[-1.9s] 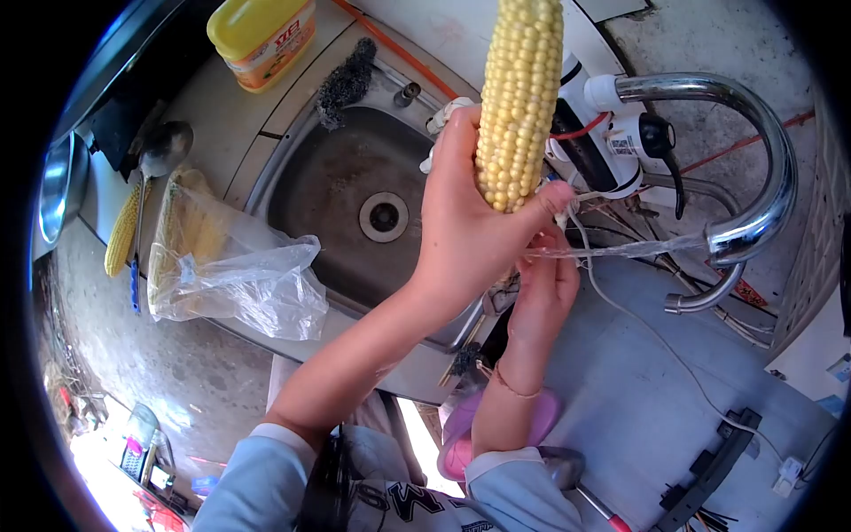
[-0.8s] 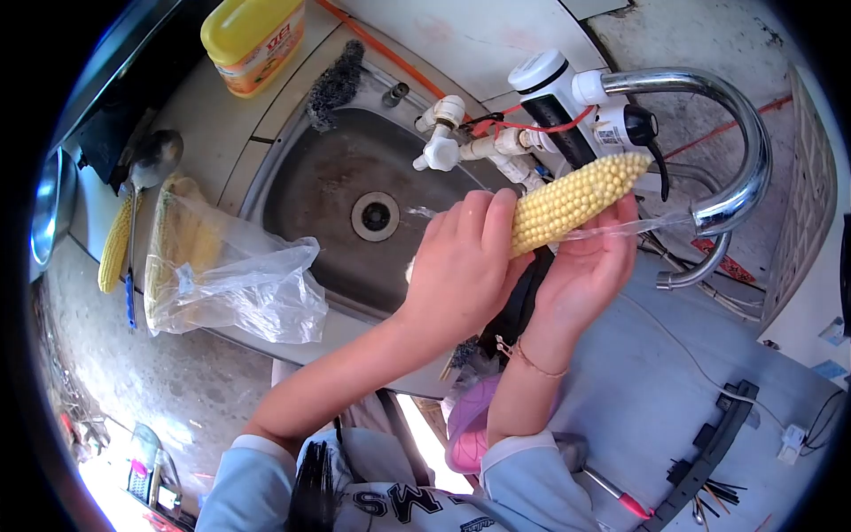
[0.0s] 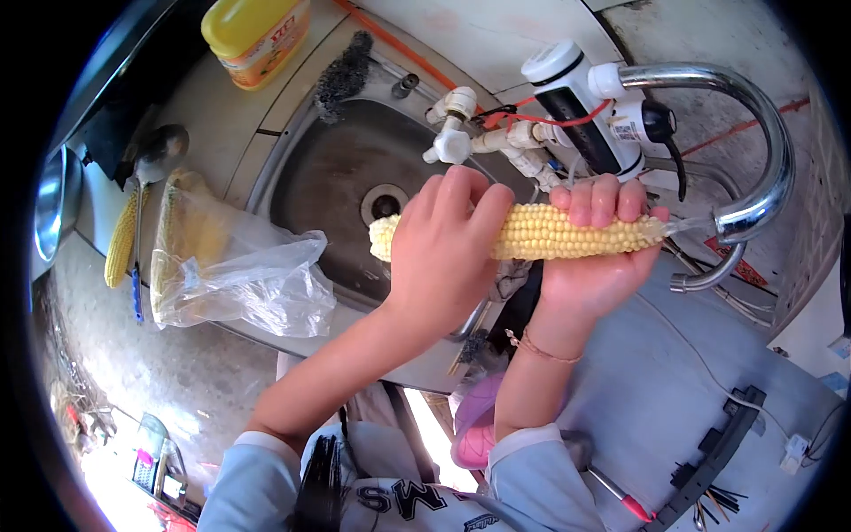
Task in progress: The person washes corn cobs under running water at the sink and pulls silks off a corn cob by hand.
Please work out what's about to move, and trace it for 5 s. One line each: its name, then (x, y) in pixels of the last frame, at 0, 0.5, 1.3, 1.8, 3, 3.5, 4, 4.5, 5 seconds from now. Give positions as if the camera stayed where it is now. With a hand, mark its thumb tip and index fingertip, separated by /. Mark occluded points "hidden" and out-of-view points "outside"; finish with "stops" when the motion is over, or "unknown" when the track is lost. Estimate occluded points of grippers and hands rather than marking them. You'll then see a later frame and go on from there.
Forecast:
pale yellow corn cob: (521, 233) (468, 269) (322, 270) (112, 233) (103, 233) stops
clear plastic bag: (239, 266) (239, 266) (239, 266) (239, 266) (225, 258) (233, 257) (234, 260) (188, 275) (130, 293)
left hand: (484, 236)/(502, 197) (429, 345)/(440, 288) (315, 377)/(333, 310) (124, 257)/(109, 253) (156, 278)/(155, 281) (166, 256)/(168, 257) (169, 249)/(172, 256) (112, 297)/(115, 301) (52, 338)/(64, 337)
right hand: (671, 215)/(627, 224) (613, 198)/(580, 148) (448, 144)/(414, 110) (350, 318)/(350, 310) (247, 261)/(239, 253) (264, 281)/(256, 266) (255, 281)/(247, 259) (238, 289)/(231, 255) (247, 255)/(224, 238)

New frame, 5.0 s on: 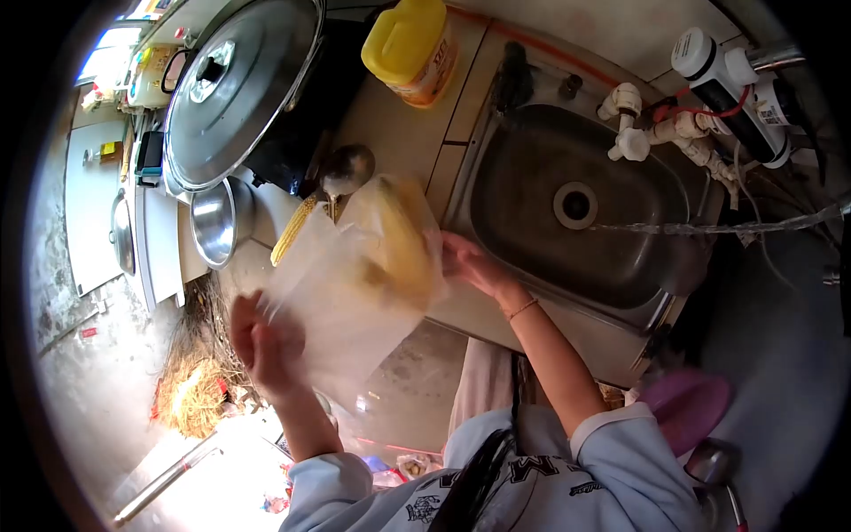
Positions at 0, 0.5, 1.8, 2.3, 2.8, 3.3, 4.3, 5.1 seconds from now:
clear plastic bag: (348, 286) (246, 319) (370, 208) stops
green-tipped corn cob: hidden (442, 236) (623, 243) (642, 217) (683, 204) (696, 213) (703, 208) (684, 206)
long yellow corn cob: hidden (415, 244) (450, 233) stops
left hand: (254, 323)/(265, 322) (118, 380)/(116, 359) (601, 199)/(608, 192) (674, 175)/(657, 156) (704, 272)/(700, 224) (719, 231)/(702, 198) (729, 237)/(709, 197) (711, 233)/(731, 191)
right hand: (456, 253)/(428, 239) (433, 257)/(449, 236) (652, 253)/(600, 249) (680, 252)/(640, 240) (702, 254)/(693, 252) (698, 269)/(695, 266) (703, 262)/(703, 252) (649, 254)/(657, 213)

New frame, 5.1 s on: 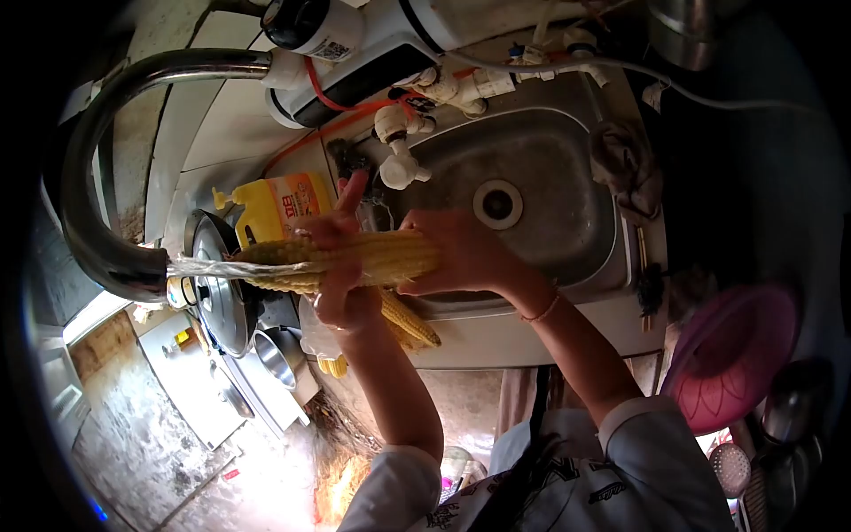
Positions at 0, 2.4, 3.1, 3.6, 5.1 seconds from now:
green-tipped corn cob: (339, 262) (353, 330) (331, 341) (340, 318) (373, 269)
left hand: (344, 278)/(326, 225) (340, 327)/(340, 259) (331, 340)/(323, 288) (340, 316)/(334, 272) (284, 213)/(314, 225)
right hand: (411, 286)/(405, 239) (394, 243)/(407, 211) (345, 254)/(357, 256) (319, 257)/(312, 244) (416, 304)/(429, 281)

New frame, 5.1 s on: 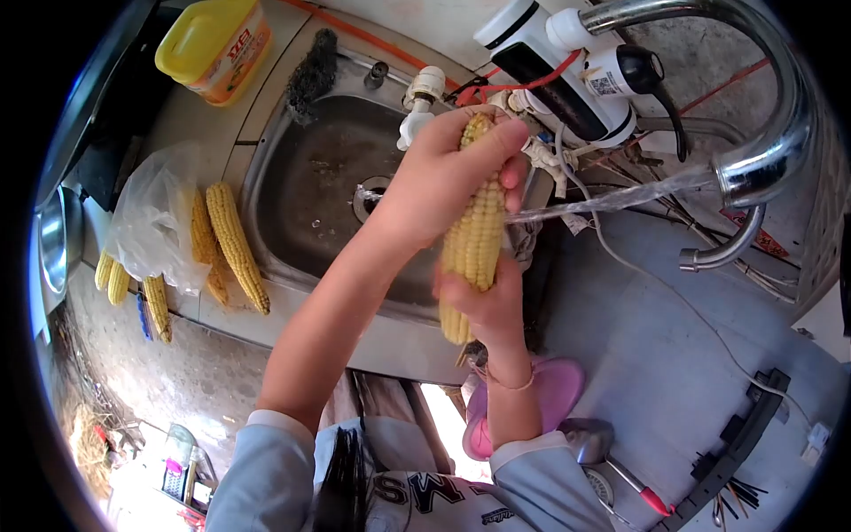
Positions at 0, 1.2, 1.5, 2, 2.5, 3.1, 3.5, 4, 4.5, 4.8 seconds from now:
green-tipped corn cob: (475, 229) (505, 295) (493, 298) (497, 296) (498, 287) (535, 289) (513, 270) (482, 247) (497, 256) (486, 247)
left hand: (531, 127)/(514, 158) (523, 161)/(566, 176) (529, 189)/(542, 205) (498, 193)/(493, 194) (484, 169)/(494, 199) (442, 174)/(524, 178) (437, 202)/(460, 182) (399, 180)/(437, 163) (359, 187)/(426, 163) (431, 279)/(436, 218)
right hand: (440, 277)/(443, 259) (490, 344)/(465, 313) (476, 328)/(463, 312) (488, 338)/(467, 318) (529, 294)/(468, 286) (571, 301)/(514, 271) (537, 270)/(494, 257) (513, 243)/(458, 223) (484, 265)/(487, 200) (543, 261)/(508, 176)

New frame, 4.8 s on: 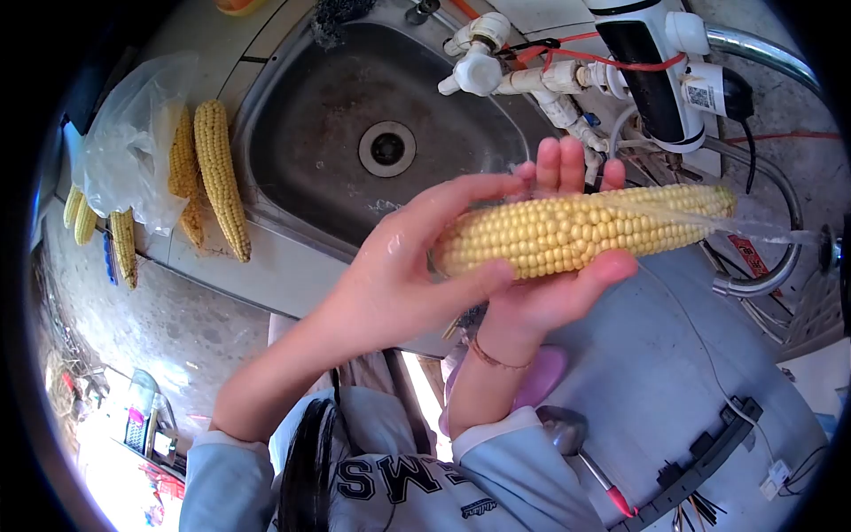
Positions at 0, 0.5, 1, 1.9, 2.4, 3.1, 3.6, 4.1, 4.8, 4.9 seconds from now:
green-tipped corn cob: (578, 231) (580, 191) (579, 200) (562, 191) (530, 211) (525, 207) (538, 199) (561, 219) (564, 226) (555, 226)
left hand: (513, 260)/(514, 180) (537, 221)/(541, 199) (526, 181)/(532, 148) (539, 191)/(519, 164) (527, 135)/(504, 173) (496, 193)/(473, 195) (448, 190)/(462, 128) (503, 101)/(493, 138) (535, 222)/(524, 159) (503, 166)/(500, 153)
right hand: (644, 265)/(602, 155) (631, 224)/(592, 128) (611, 226)/(583, 136) (608, 242)/(544, 152) (607, 226)/(544, 157) (582, 179)/(553, 161) (649, 216)/(624, 185) (617, 219)/(618, 212) (644, 246)/(620, 228) (635, 246)/(610, 226)

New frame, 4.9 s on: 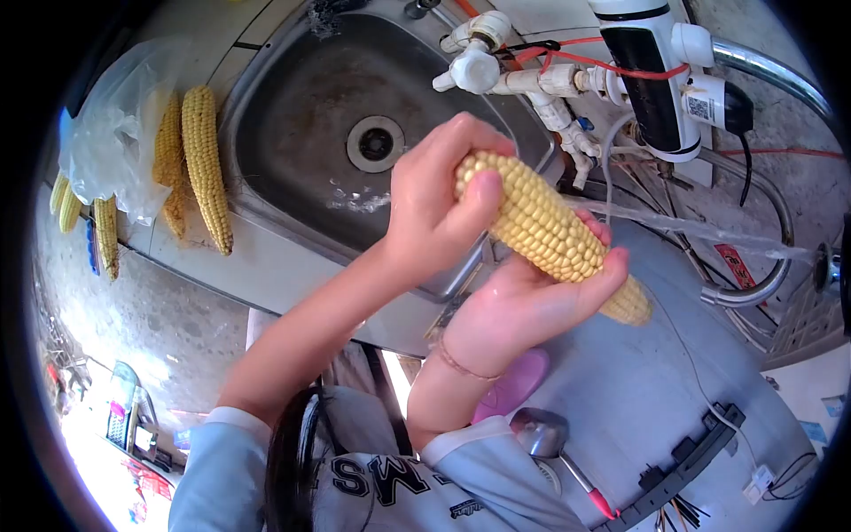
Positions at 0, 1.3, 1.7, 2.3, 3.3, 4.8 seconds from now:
green-tipped corn cob: (549, 230) (544, 212) (546, 231) (594, 262) (450, 215) (622, 283)
left hand: (501, 166)/(496, 153) (560, 240)/(538, 130) (493, 82)/(504, 134) (535, 163)/(520, 201) (363, 308)/(344, 226) (561, 251)/(616, 188)
right hand: (628, 254)/(604, 233) (618, 249)/(587, 223) (608, 266)/(591, 247) (631, 315)/(668, 264) (619, 154)/(596, 135) (666, 295)/(648, 255)

